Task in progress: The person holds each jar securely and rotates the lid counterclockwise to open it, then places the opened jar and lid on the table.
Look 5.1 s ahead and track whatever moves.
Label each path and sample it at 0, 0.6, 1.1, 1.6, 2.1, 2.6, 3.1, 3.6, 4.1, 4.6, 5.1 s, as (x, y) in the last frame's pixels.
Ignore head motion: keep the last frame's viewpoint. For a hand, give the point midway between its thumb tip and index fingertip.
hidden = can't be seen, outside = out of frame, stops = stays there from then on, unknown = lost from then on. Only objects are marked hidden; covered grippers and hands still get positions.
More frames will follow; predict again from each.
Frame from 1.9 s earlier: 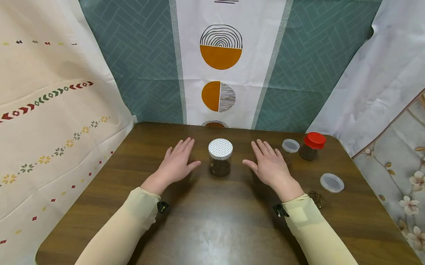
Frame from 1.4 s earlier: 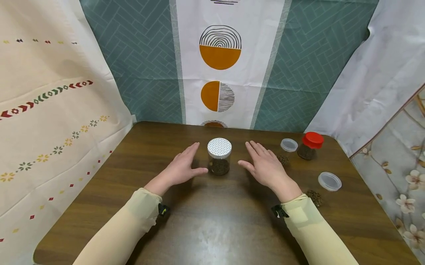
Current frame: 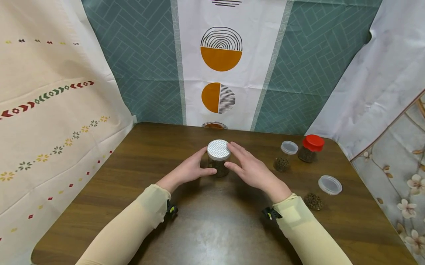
wide clear jar with dark contents: (218, 165) (219, 164) (222, 161) (227, 158) stops
white patterned lid: (219, 149) (219, 149) (227, 148) (235, 148) stops
left hand: (211, 158) (213, 158) (220, 158) (225, 157) (226, 159) stops
right hand: (225, 155) (224, 157) (232, 158) (238, 160) (238, 155) (233, 148) stops

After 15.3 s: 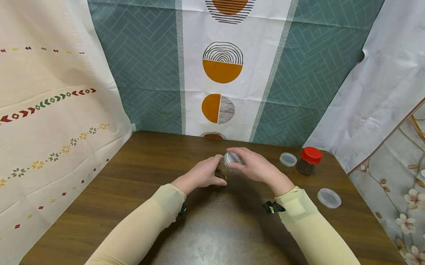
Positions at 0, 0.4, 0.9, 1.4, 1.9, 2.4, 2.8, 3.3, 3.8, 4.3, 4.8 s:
wide clear jar with dark contents: (223, 169) (223, 169) (222, 169) (222, 169) (222, 169) (222, 169) (223, 167) (217, 164) (210, 159) (205, 155) (199, 152)
white patterned lid: (233, 160) (232, 160) (232, 159) (232, 159) (232, 160) (233, 160) (238, 159) (240, 160) (236, 164) (228, 162) (223, 162)
left hand: (223, 172) (223, 172) (222, 172) (223, 173) (223, 172) (222, 172) (221, 171) (213, 167) (205, 164) (201, 159) (196, 155)
right hand: (226, 158) (226, 159) (227, 156) (227, 157) (227, 159) (229, 159) (231, 158) (234, 158) (230, 163) (223, 163) (218, 163)

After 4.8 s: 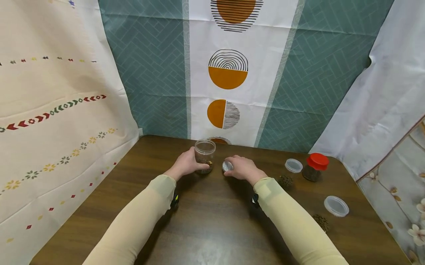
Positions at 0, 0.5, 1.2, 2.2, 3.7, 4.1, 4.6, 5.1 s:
wide clear jar with dark contents: (205, 157) (201, 155) (199, 156) (195, 152) stops
white patterned lid: (228, 166) (224, 167) (224, 167) (220, 162) stops
left hand: (201, 159) (199, 158) (197, 158) (193, 155) (198, 149) (210, 160) (219, 168) (230, 171)
right hand: (223, 168) (220, 168) (219, 172) (216, 172) (227, 174) (238, 178) (252, 177) (265, 170)

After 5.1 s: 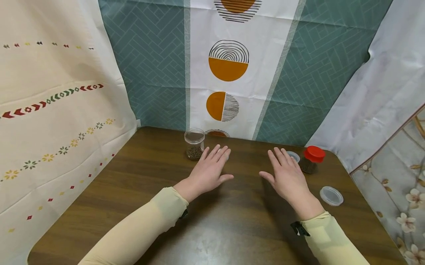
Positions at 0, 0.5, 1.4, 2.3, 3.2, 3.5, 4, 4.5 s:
small clear jar with translucent lid: (294, 158) hidden hidden (269, 164) (248, 166) (241, 167) (232, 169) (228, 169)
right hand: (264, 163) (275, 160) (276, 162) (260, 163) (241, 165) (236, 165) (226, 167) (222, 168)

